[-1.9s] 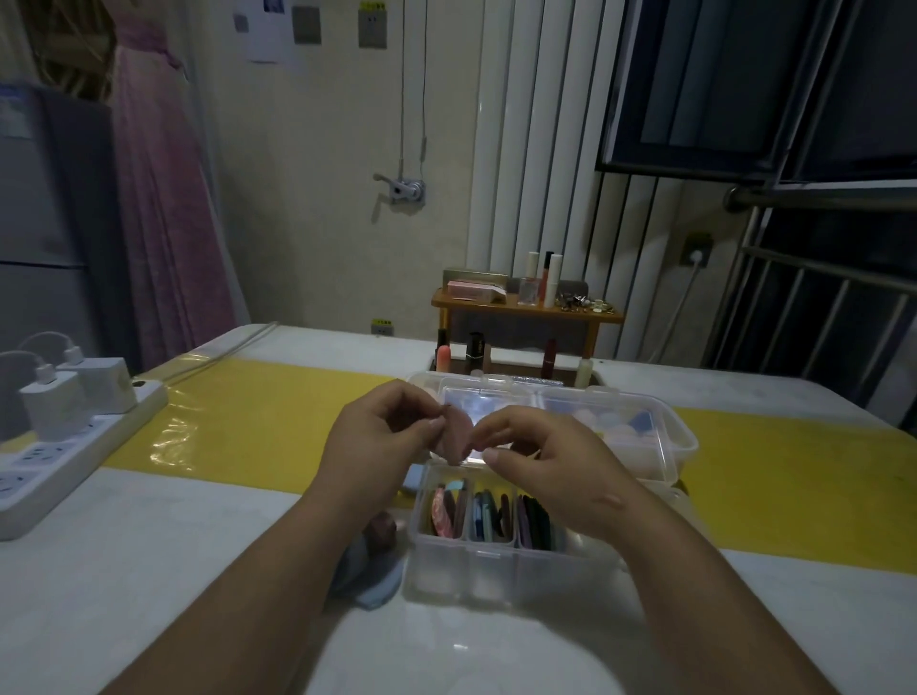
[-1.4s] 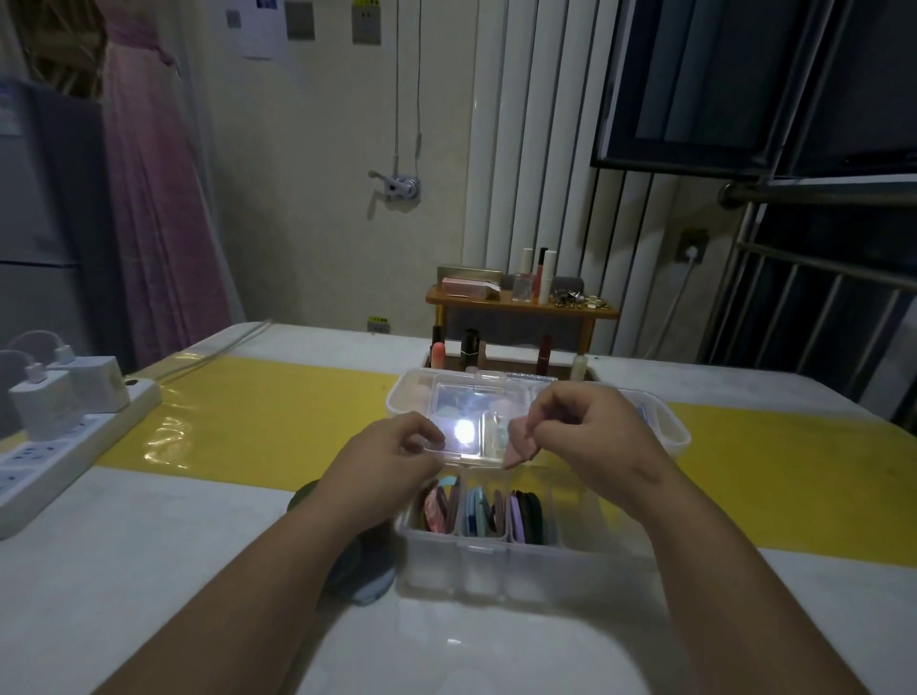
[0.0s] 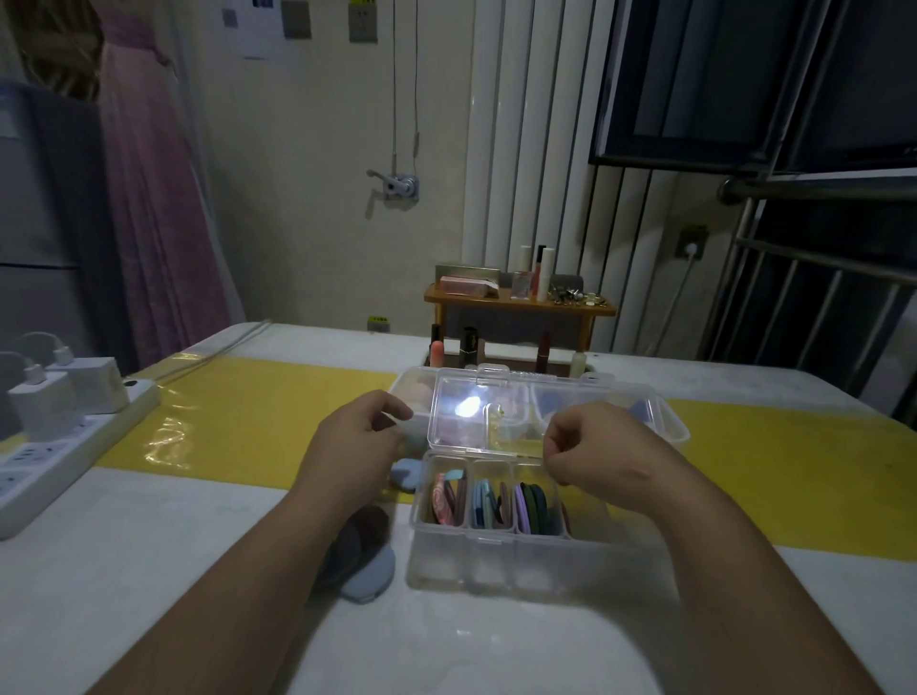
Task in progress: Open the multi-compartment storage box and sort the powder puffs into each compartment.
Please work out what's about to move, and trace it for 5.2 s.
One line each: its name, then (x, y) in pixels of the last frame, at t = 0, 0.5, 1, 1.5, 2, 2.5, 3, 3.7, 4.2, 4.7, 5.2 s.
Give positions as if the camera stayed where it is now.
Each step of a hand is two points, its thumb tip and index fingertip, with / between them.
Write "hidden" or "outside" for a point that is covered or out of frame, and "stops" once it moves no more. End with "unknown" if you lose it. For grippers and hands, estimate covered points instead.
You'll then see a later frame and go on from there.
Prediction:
blue puff with navy ribbon: (407, 473) (404, 467) (399, 453) (412, 407) (442, 407) (513, 437) (581, 496) (576, 520) stops
pink and white patterned puff: hidden hidden hidden hidden hidden hidden hidden hidden hidden (372, 459) (383, 444)
left hand: (393, 429)/(411, 418) (426, 471)/(424, 450) (395, 422)/(398, 424) (396, 391)/(404, 383) (413, 396)/(422, 395) (440, 427)/(444, 424) (437, 438)/(447, 438) (438, 437)/(448, 437) (395, 433)/(412, 423) (390, 466)/(372, 443) (375, 446)/(372, 447)
right hand: (552, 461)/(543, 465) (517, 444)/(506, 446) (514, 441)/(505, 440) (509, 435)/(501, 435) (493, 427)/(479, 417) (527, 416)/(516, 415) (557, 457)/(562, 475) (562, 477)/(552, 491) (562, 498)/(566, 494) (526, 445)/(526, 455) (516, 436)/(513, 445)

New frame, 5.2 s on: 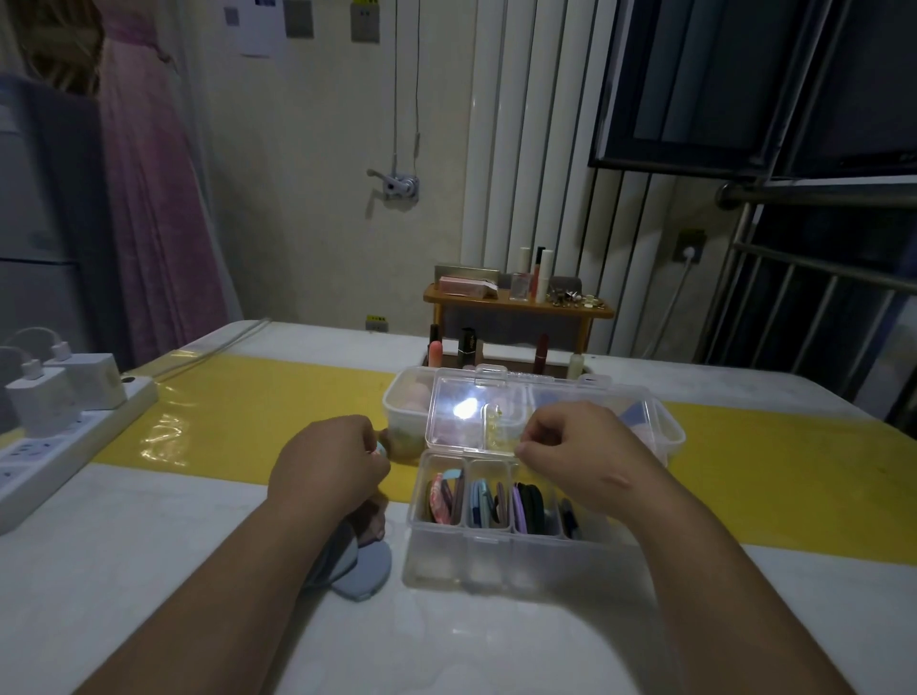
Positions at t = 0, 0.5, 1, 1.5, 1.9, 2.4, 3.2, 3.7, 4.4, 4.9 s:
pink and white patterned puff: (383, 444) (395, 426) (418, 404) (478, 423) (561, 452) (594, 505) (589, 519) stops
olive puff with light blue ribbon: hidden hidden hidden hidden (354, 443) (354, 443) (354, 443) (354, 443) (384, 447) (378, 431)
left hand: (375, 446)/(372, 447) (387, 400)/(384, 388) (391, 401)/(403, 398) (435, 426)/(445, 413) (448, 441)/(459, 444) (444, 445)/(453, 444) (445, 443)/(453, 439) (364, 445)/(391, 417) (405, 472)/(396, 476) (378, 431)/(386, 425)
right hand: (516, 438)/(513, 446) (510, 438)/(510, 448) (495, 434)/(492, 433) (492, 421)/(477, 413) (554, 431)/(548, 439) (565, 468)/(573, 483) (575, 495)/(560, 497) (544, 457)/(529, 455) (502, 448)/(492, 446) (506, 442)/(496, 443)

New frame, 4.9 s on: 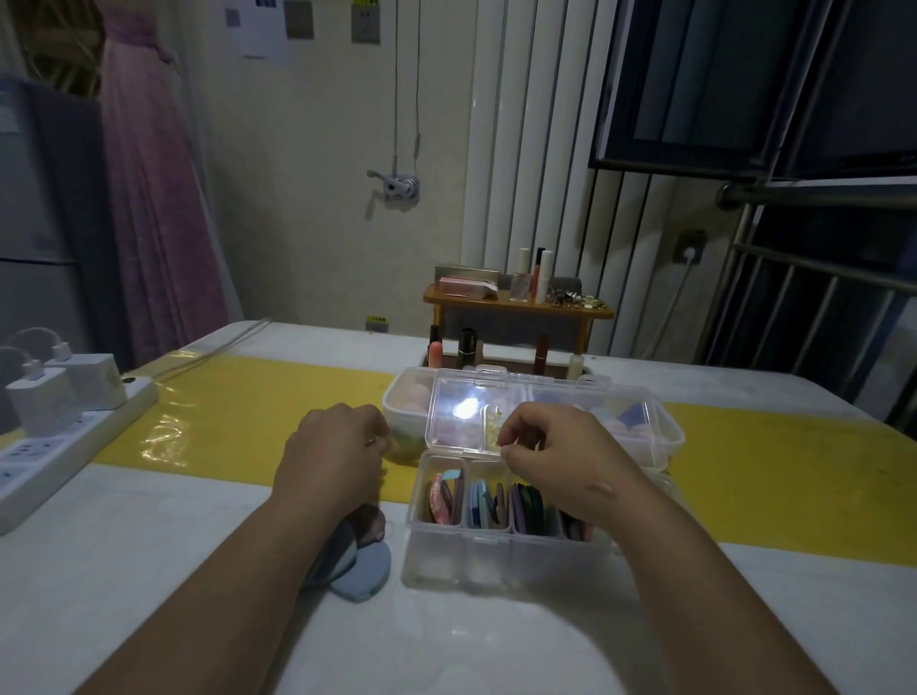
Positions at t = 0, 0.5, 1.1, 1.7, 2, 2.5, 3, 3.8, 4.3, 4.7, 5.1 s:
olive puff with light blue ribbon: (378, 431) (371, 413) (431, 404) (529, 430) (569, 436) (584, 486) (575, 495) (576, 503) (581, 506) stops
left hand: (378, 431)/(385, 426) (351, 409)/(373, 397) (402, 419)/(425, 394) (434, 441)/(445, 438) (436, 444)/(449, 445) (401, 447)/(416, 444) (403, 445)/(419, 442) (403, 442)/(421, 438) (402, 437)/(424, 432) (395, 432)/(416, 422) (342, 429)/(362, 421)
right hand: (506, 443)/(495, 443) (504, 440)/(494, 442) (490, 430)/(477, 412) (539, 405)/(527, 411) (572, 402)/(568, 420) (561, 393)/(559, 452) (562, 450)/(559, 478) (574, 469)/(562, 477) (574, 476)/(570, 477) (576, 466)/(567, 476) (547, 438)/(537, 448)

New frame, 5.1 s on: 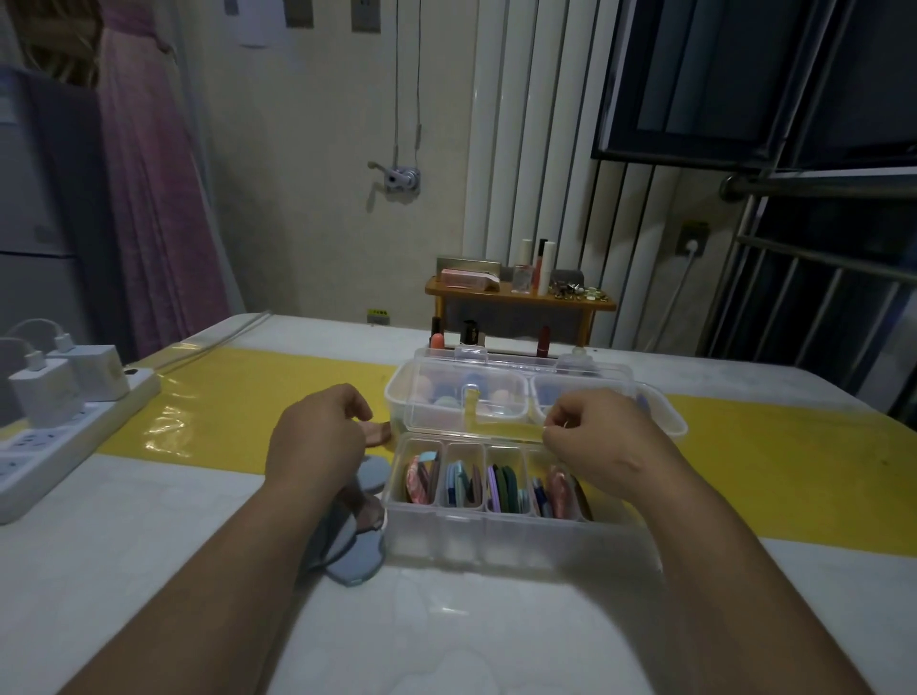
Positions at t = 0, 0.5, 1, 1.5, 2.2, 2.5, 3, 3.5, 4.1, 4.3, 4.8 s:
dusty pink powder puff: (374, 433) (382, 433) (368, 412) (389, 384) (484, 411) (567, 428) (599, 492) hidden hidden hidden hidden
left hand: (343, 420)/(364, 412) (370, 450)/(397, 443) (356, 425)/(367, 417) (362, 390)/(368, 389) (435, 413)/(447, 406) (412, 415)/(428, 413) (404, 431)/(429, 423) (399, 432)/(426, 424) (349, 435)/(380, 417) (390, 453)/(383, 450) (380, 444)/(373, 450)
right hand: (549, 428)/(539, 438) (526, 421)/(521, 430) (525, 415)/(520, 424) (525, 412)/(517, 422) (505, 403)/(488, 403) (570, 400)/(561, 415) (579, 454)/(575, 466) (573, 459)/(562, 466) (522, 426)/(511, 432) stops

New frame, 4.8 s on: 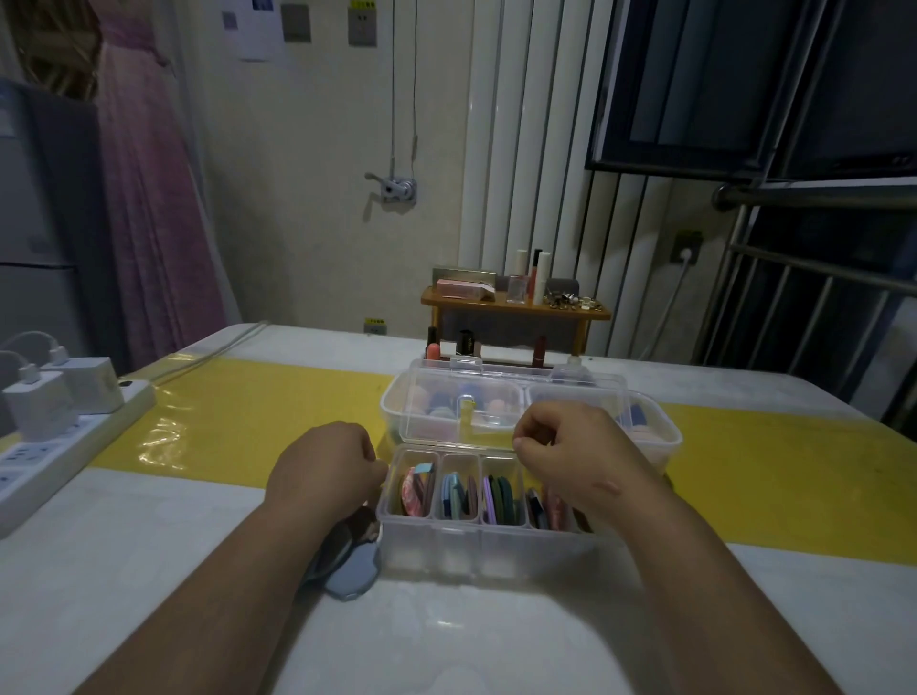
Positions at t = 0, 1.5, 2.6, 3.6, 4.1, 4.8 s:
light blue powder puff: hidden (459, 432) (586, 492) (580, 509) (578, 509) (573, 507)
left hand: (377, 455)/(370, 461) (424, 432)/(442, 432) (392, 452)/(417, 435) (389, 448)/(411, 435) (383, 442)/(401, 425) (382, 432)/(377, 417)
right hand: (517, 434)/(506, 438) (479, 441)/(462, 432) (563, 453)/(572, 467) (563, 481)/(561, 479) (558, 478)/(556, 482) (557, 475)/(551, 477)

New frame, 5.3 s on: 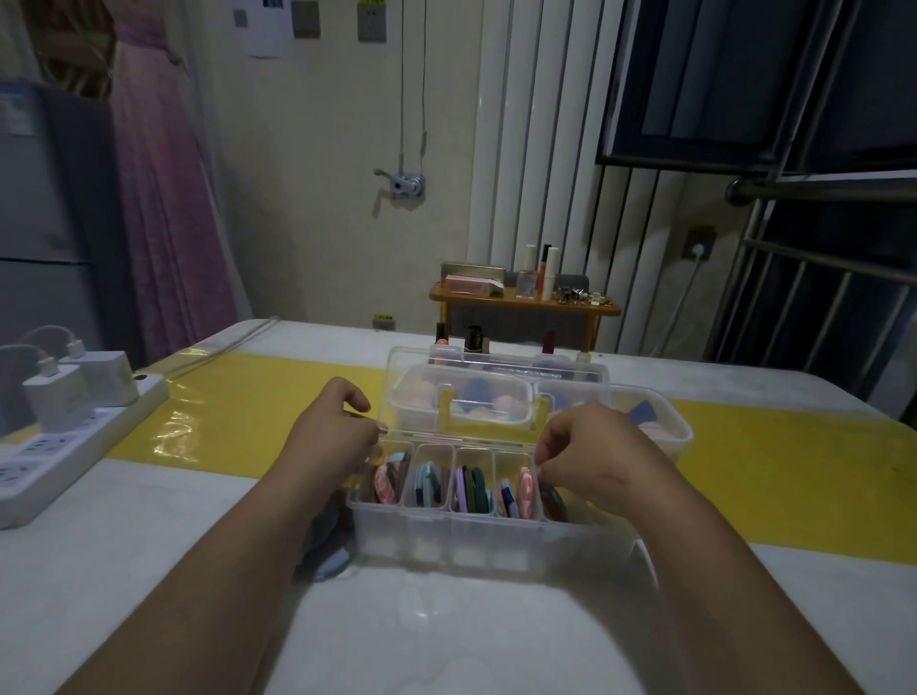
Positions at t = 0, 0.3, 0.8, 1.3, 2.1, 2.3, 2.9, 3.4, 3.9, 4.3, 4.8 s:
dark green round puff: hidden hidden hidden (330, 431) (442, 406) (452, 414) (563, 445) (599, 492) (593, 503) stops
left hand: (375, 429)/(365, 412) (332, 437)/(361, 432) (304, 459)/(332, 443) (317, 405)/(330, 398) (411, 408)/(426, 397) (420, 416)/(433, 409) (389, 420)/(406, 411) (385, 428)/(405, 418) (389, 424)/(406, 415) (381, 421)/(398, 413) (338, 455)/(368, 457)
right hand: (540, 467)/(532, 464) (537, 445)/(528, 446) (516, 433)/(510, 441) (512, 433)/(507, 441) (485, 427)/(470, 409) (485, 423)/(465, 406) (563, 411)/(562, 422) (574, 444)/(576, 457) (572, 465)/(572, 468) (568, 452)/(574, 465) (550, 428)/(548, 444)

